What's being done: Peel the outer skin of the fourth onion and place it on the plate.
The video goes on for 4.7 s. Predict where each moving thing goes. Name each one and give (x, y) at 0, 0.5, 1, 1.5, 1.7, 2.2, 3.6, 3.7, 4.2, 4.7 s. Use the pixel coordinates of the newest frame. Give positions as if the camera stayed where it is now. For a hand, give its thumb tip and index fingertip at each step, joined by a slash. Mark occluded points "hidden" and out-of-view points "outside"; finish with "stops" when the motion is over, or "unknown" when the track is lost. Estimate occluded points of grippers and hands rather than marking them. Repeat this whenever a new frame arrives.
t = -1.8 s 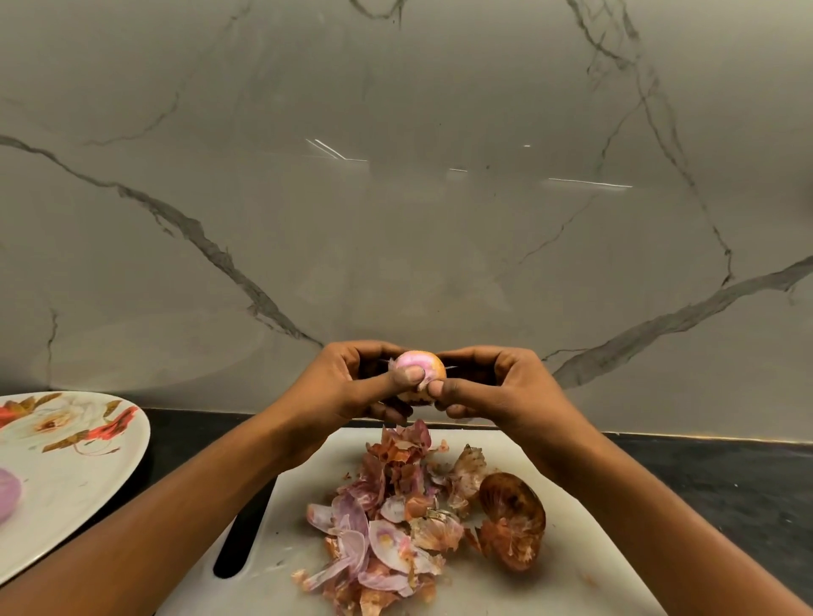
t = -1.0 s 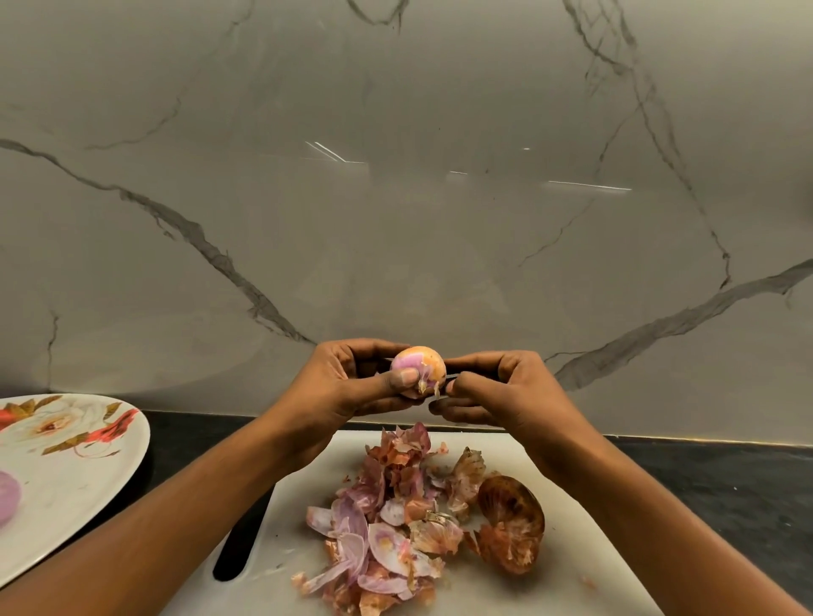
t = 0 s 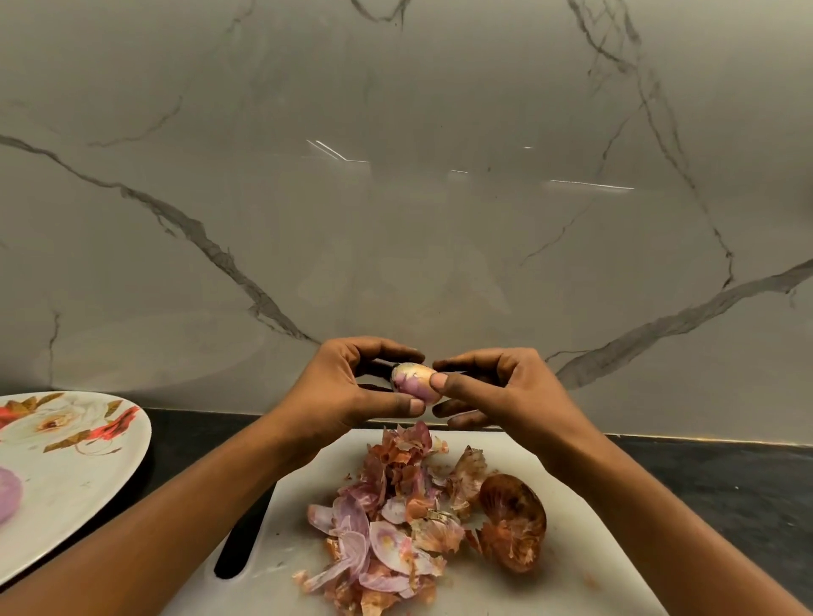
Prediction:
small partly peeled red onion: (415, 382) (421, 408) (414, 393) (414, 396) (418, 401) (412, 396) (414, 384) (412, 384) (419, 395) (414, 373)
left hand: (419, 412)/(418, 361) (420, 429)/(434, 388) (419, 414)/(425, 371) (416, 421)/(426, 377) (420, 427)/(430, 382) (416, 423)/(428, 377) (412, 412)/(420, 359) (409, 415)/(419, 358) (412, 425)/(425, 367) (416, 400)/(414, 351)
right hand: (438, 382)/(437, 368) (425, 399)/(434, 421) (428, 405)/(425, 375) (434, 398)/(427, 381) (439, 397)/(432, 386) (431, 402)/(426, 375) (457, 376)/(452, 371) (450, 381)/(445, 364) (442, 386)/(434, 381) (450, 391)/(450, 367)

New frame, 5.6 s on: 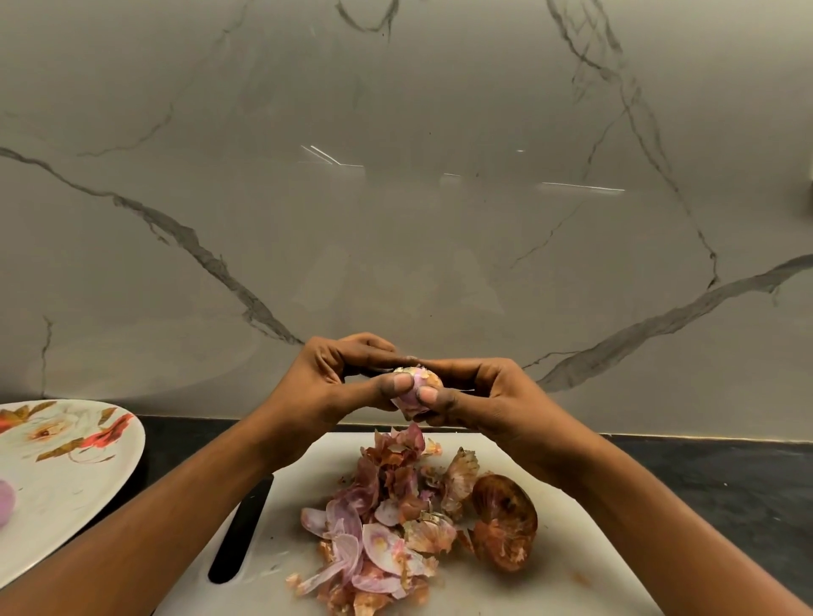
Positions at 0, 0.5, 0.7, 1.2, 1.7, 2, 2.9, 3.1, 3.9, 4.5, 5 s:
small partly peeled red onion: (415, 390) (417, 397) (417, 396) (420, 397) (422, 394) (420, 395) (424, 382) (426, 378) (431, 380) (437, 396) (438, 392)
left hand: (402, 381)/(411, 371) (403, 385)/(403, 375) (397, 382)/(399, 377) (395, 388)/(398, 377) (398, 389)/(401, 376) (396, 380)/(395, 368) (390, 373)/(398, 357) (404, 385)/(406, 353) (396, 381)/(401, 353) (412, 402)/(417, 362) (402, 373)/(407, 368)
right hand: (429, 398)/(409, 370) (425, 400)/(410, 377) (427, 410)/(412, 374) (425, 413)/(414, 377) (428, 415)/(417, 373) (427, 415)/(415, 372) (436, 384)/(423, 367) (440, 378)/(425, 370) (443, 367)/(414, 364) (434, 398)/(423, 374) (441, 404)/(421, 371)

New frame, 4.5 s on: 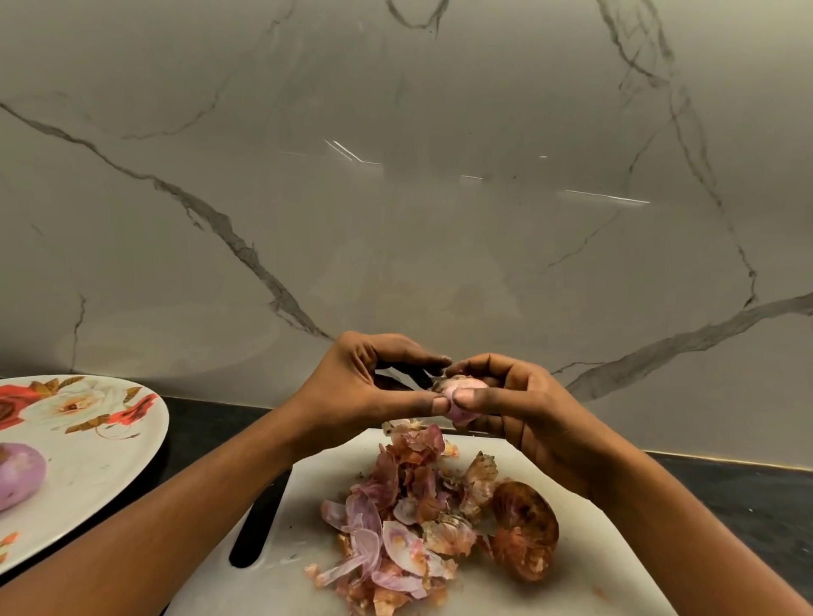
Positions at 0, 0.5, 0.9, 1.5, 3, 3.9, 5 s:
small partly peeled red onion: (462, 398) (464, 393) (460, 395) (453, 396) (458, 386) (452, 391) (448, 414)
left hand: (438, 402)/(443, 363) (428, 372)/(433, 368) (441, 400)/(438, 372) (443, 399)/(433, 373) (424, 383)/(432, 362) (445, 423)/(450, 363) (437, 442)/(456, 384)
right hand: (460, 400)/(447, 374) (467, 406)/(447, 371) (457, 438)/(443, 372) (451, 439)/(441, 368) (457, 433)/(445, 358) (469, 378)/(445, 358) (472, 411)/(435, 386)

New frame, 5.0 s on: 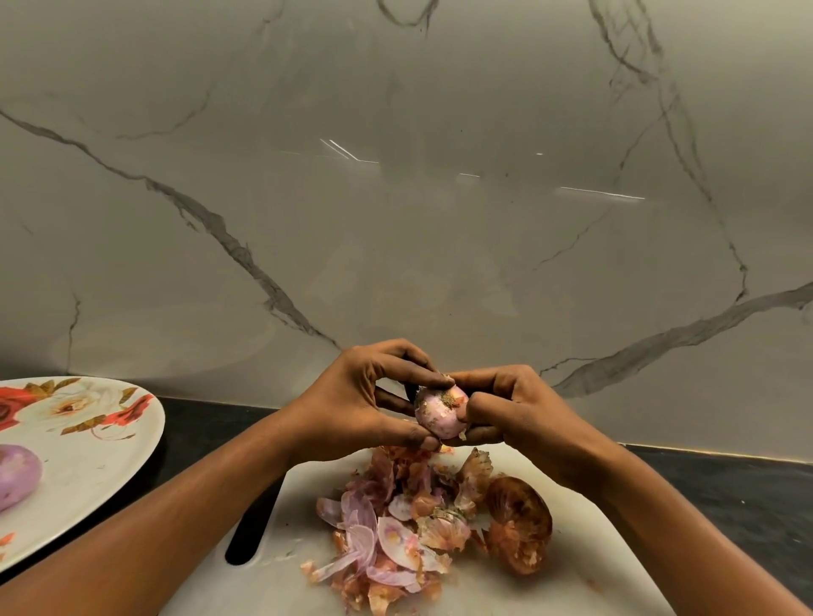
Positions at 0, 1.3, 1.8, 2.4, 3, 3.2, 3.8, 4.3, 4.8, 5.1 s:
small partly peeled red onion: (442, 410) (437, 408) (435, 406) (430, 404) (431, 411) (432, 412) (417, 379) (415, 373) (423, 382) (420, 374)
left hand: (431, 438)/(450, 381) (419, 434)/(444, 382) (426, 434)/(450, 380) (423, 425)/(438, 374) (422, 424)/(442, 377) (421, 425)/(443, 378) (419, 397)/(427, 352) (412, 398)/(420, 347) (425, 411)/(427, 354) (422, 409)/(424, 351)
right hand: (466, 407)/(430, 383) (455, 404)/(431, 390) (448, 409)/(431, 388) (448, 410)/(435, 390) (446, 421)/(435, 404) (451, 416)/(436, 402) (453, 395)/(444, 370) (462, 388)/(453, 379) (444, 395)/(435, 377) (455, 389)/(440, 382)

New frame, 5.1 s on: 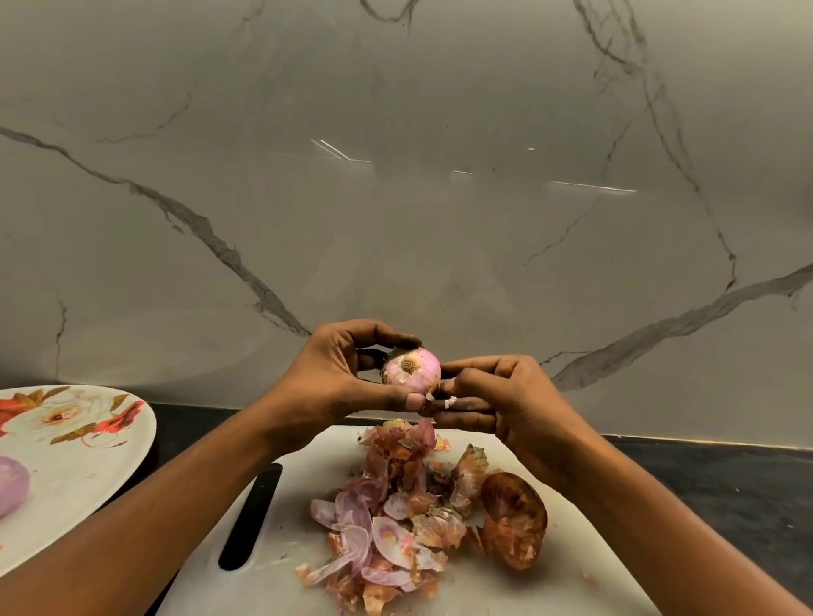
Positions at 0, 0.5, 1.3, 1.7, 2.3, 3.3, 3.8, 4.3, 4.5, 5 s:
left hand: (414, 407)/(416, 349) (418, 411)/(417, 353) (417, 409)/(413, 351) (419, 415)/(417, 357) (417, 410)/(412, 353) (399, 376)/(413, 344) (409, 400)/(423, 353) (412, 406)/(424, 354) (408, 400)/(420, 348) (410, 410)/(422, 353)
right hand: (448, 386)/(433, 380) (435, 407)/(426, 390) (444, 399)/(433, 388) (436, 402)/(432, 395) (440, 392)/(432, 395) (456, 402)/(447, 394) (448, 397)/(441, 397) (443, 396)/(439, 395) (451, 397)/(440, 391) (434, 400)/(425, 392)

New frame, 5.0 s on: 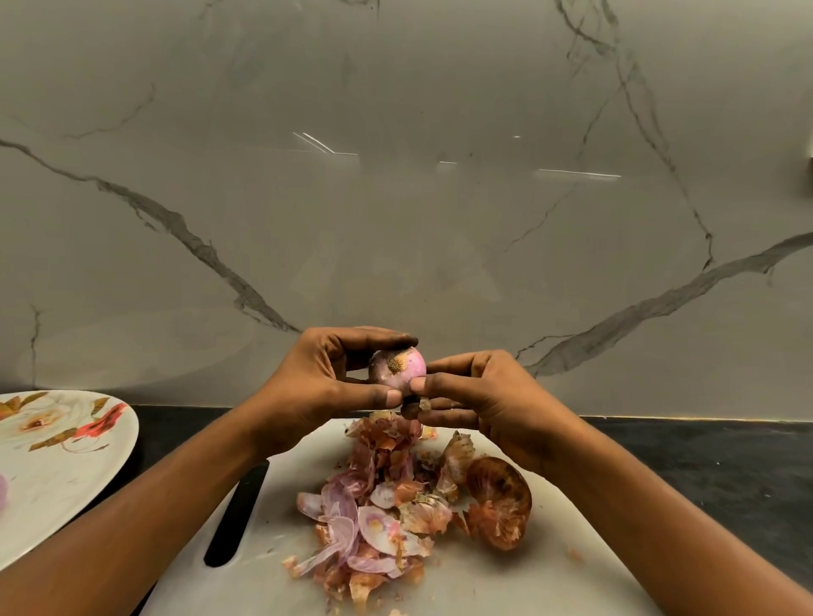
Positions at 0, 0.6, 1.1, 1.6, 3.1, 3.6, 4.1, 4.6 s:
small partly peeled red onion: (398, 370) (397, 368) (396, 368) (399, 369) (391, 374) (383, 365) (386, 355) (393, 375)
left hand: (395, 401)/(405, 343) (389, 397)/(405, 340) (389, 398)/(403, 342) (391, 399)/(406, 343) (393, 399)/(400, 347) (375, 369)/(399, 344) (379, 344)/(404, 339) (384, 356)/(415, 355)
right hand: (418, 389)/(409, 382) (418, 387)/(411, 379) (419, 392)/(413, 381) (429, 388)/(417, 383) (428, 387)/(423, 385) (427, 403)/(430, 397) (427, 389)/(422, 393) (421, 383)/(420, 356)

